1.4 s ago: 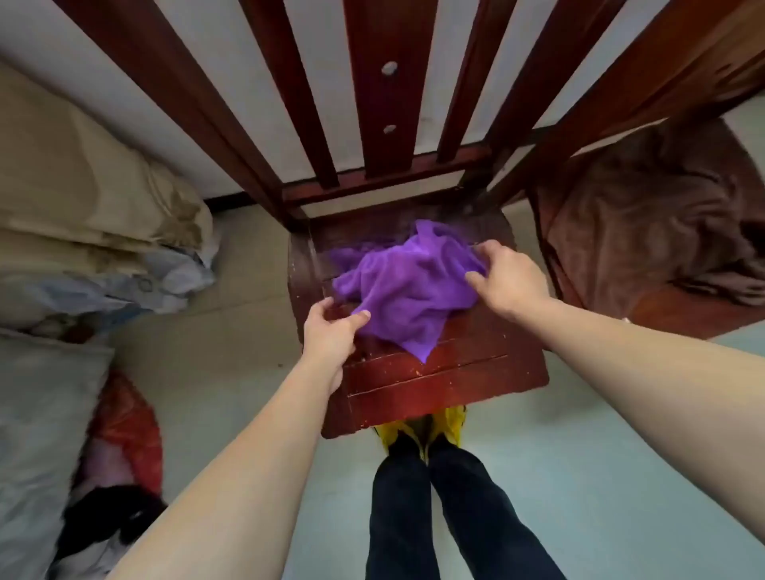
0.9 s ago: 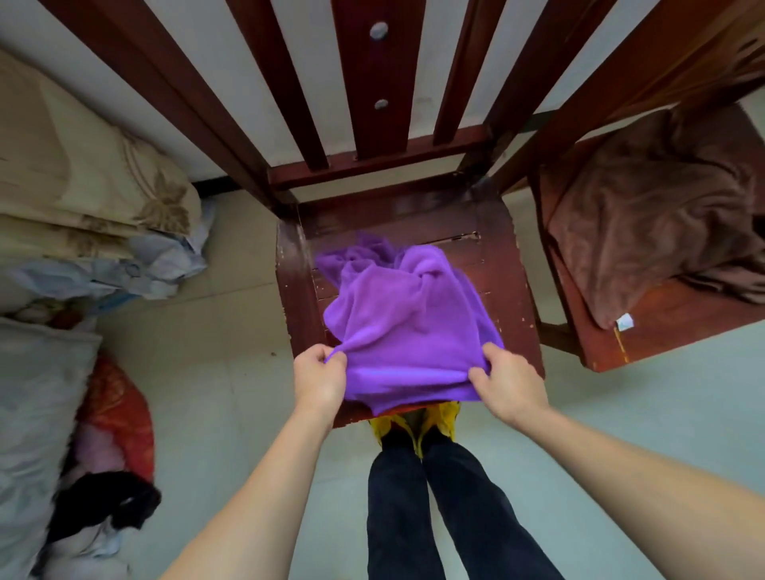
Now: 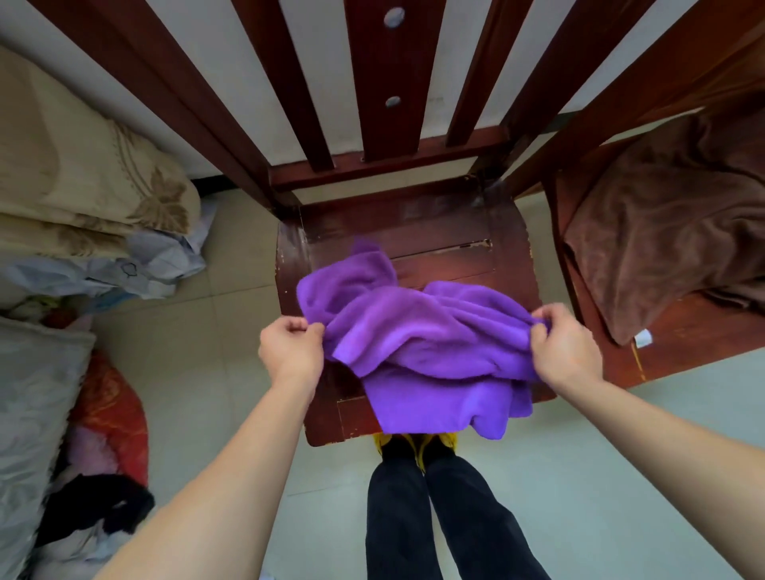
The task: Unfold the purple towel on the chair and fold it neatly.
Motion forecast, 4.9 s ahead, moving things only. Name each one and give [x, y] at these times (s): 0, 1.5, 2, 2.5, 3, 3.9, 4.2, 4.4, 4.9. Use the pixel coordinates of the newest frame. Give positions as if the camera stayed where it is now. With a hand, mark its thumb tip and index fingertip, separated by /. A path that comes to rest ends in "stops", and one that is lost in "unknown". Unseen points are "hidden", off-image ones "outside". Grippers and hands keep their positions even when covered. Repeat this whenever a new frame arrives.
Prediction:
purple towel: [421, 344] [424, 302] [422, 315] [419, 307] [416, 318] [422, 329] stops
left hand: [317, 327]/[318, 327] [404, 334]/[384, 340] [348, 375]/[328, 370] [313, 235]/[313, 228] [300, 242]/[295, 247] [312, 379]/[298, 377] [295, 286]/[277, 280] [323, 333]/[297, 340] [338, 404]/[328, 424]
right hand: [539, 327]/[534, 318] [492, 294]/[505, 303] [494, 331]/[507, 329] [519, 188]/[511, 185] [506, 218]/[520, 208] [533, 344]/[544, 334] [514, 240]/[530, 223] [521, 294]/[540, 279] [555, 361]/[567, 351]

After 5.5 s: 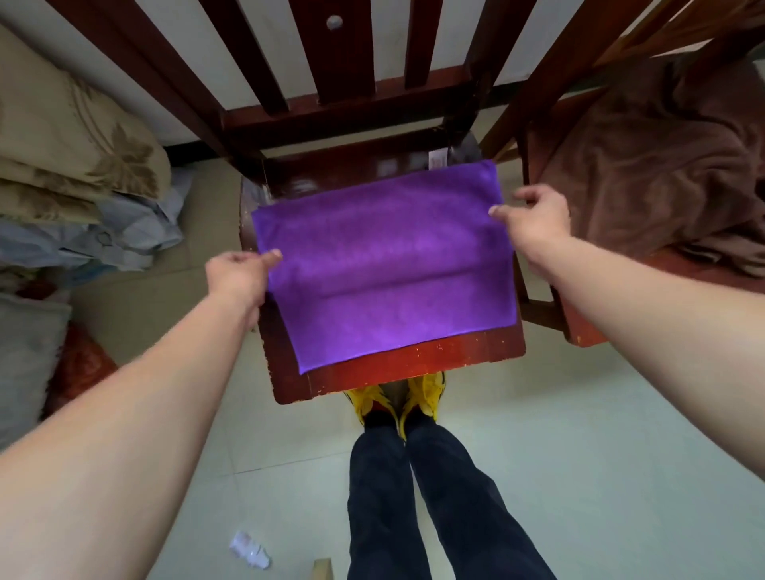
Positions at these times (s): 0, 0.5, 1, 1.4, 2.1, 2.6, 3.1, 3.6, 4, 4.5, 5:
purple towel: [390, 263] [389, 269] [402, 324] [406, 489] outside hidden hidden hidden hidden outside [404, 399]
left hand: [281, 248]/[268, 255] [298, 363]/[290, 366] [257, 440]/[235, 439] outside outside unknown
right hand: [489, 208]/[510, 197] [502, 318]/[510, 327] [565, 375]/[565, 371] [627, 537]/[639, 513] unknown

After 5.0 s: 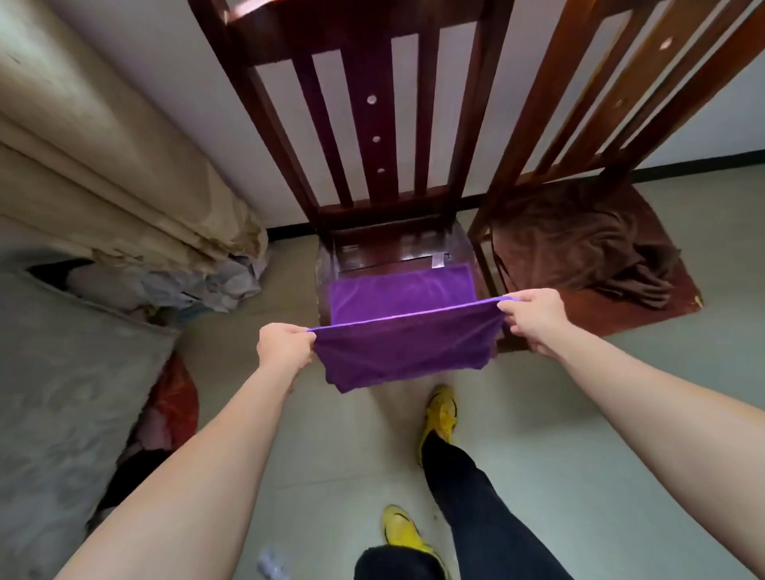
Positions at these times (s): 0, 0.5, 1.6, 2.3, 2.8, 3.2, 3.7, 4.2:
purple towel: [406, 331] [405, 321] [400, 328] [415, 404] [417, 401] [411, 338] [410, 302] [407, 307]
left hand: [311, 342]/[314, 339] [336, 287]/[336, 287] [317, 316]/[319, 320] [308, 415]/[312, 419] [320, 395]/[326, 394] [324, 328]/[328, 323] [325, 262]/[323, 253] [329, 252]/[320, 248]
right hand: [500, 309]/[497, 308] [464, 272]/[468, 275] [467, 291]/[462, 290] [518, 393]/[515, 390] [511, 377]/[508, 374] [494, 304]/[489, 299] [474, 235]/[473, 225] [479, 239]/[476, 233]

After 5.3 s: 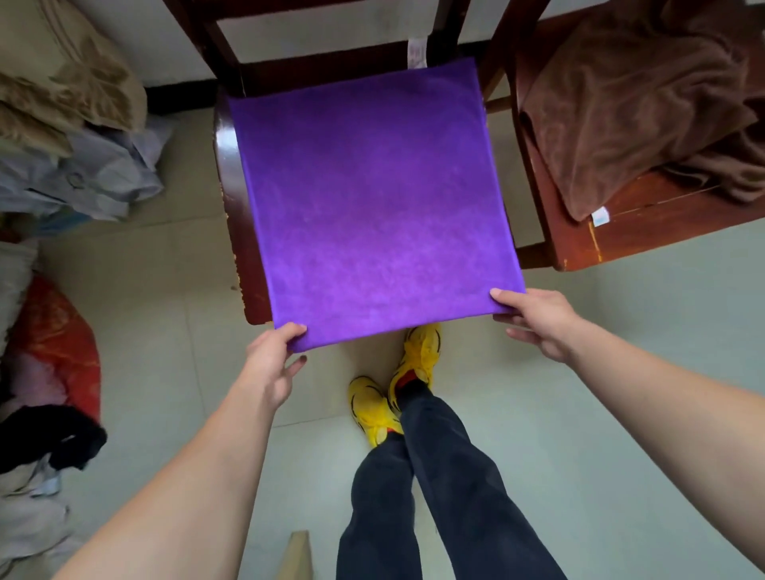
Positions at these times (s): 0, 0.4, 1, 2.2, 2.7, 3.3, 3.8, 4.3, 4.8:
purple towel: [377, 206] [393, 233] [386, 186] [381, 140] [376, 155] [379, 150] [332, 176] stops
left hand: [307, 333]/[299, 325] [296, 348]/[281, 352] [252, 184]/[258, 183] [331, 108]/[330, 91] [300, 227]/[285, 186] [286, 206]/[273, 185] [193, 226]/[186, 212] [301, 238]/[306, 180] [281, 174]/[277, 125]
right hand: [489, 293]/[495, 294] [532, 302]/[537, 310] [493, 136]/[495, 137] [433, 84]/[428, 75] [476, 141]/[502, 134] [452, 136]/[460, 110] [265, 207]/[297, 170] [347, 103]/[350, 94] [400, 223]/[403, 227]

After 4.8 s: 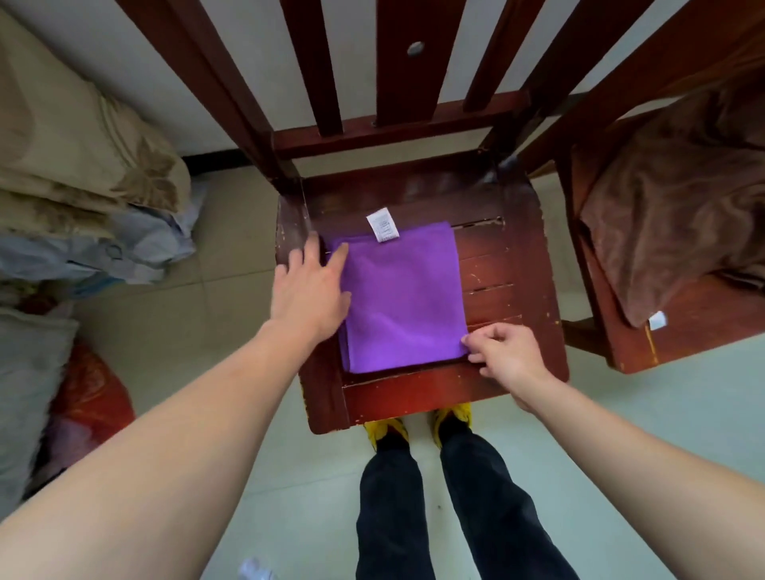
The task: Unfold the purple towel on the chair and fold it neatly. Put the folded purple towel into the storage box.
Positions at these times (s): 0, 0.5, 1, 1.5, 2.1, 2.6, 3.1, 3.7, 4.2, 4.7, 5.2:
purple towel: [400, 297] [425, 292] [428, 299] [437, 305] [440, 312] [486, 397] hidden hidden hidden hidden hidden
left hand: [346, 292]/[340, 241] [411, 284]/[411, 282] [397, 270]/[391, 257] [402, 293]/[405, 276] [407, 302]/[440, 245] [427, 379]/[446, 356] outside unknown
right hand: [464, 338]/[467, 343] [453, 310]/[467, 294] [458, 372]/[452, 334] [453, 390]/[458, 348] [452, 352]/[470, 320] [514, 450]/[519, 413] outside unknown

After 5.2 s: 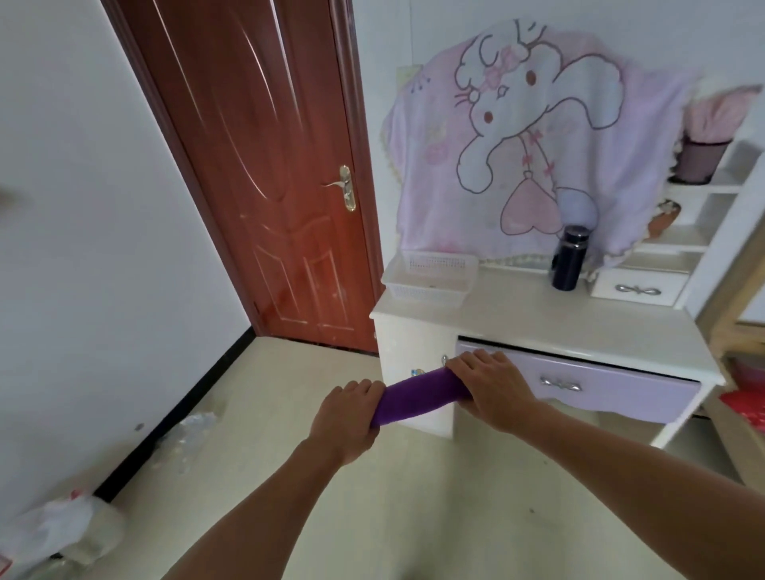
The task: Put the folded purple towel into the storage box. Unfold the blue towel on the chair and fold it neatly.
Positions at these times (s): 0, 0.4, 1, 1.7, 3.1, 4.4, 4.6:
purple towel: [417, 396] [412, 287] [430, 243] [408, 260] [411, 250] hidden hidden
left hand: [377, 423]/[384, 397] [382, 308]/[388, 295] [413, 266]/[412, 256] [401, 276]/[402, 272] [351, 296]/[346, 300] outside outside
right hand: [465, 405]/[457, 377] [446, 304]/[443, 284] [448, 254]/[445, 243] [418, 261]/[414, 263] [363, 260]/[352, 262] outside outside

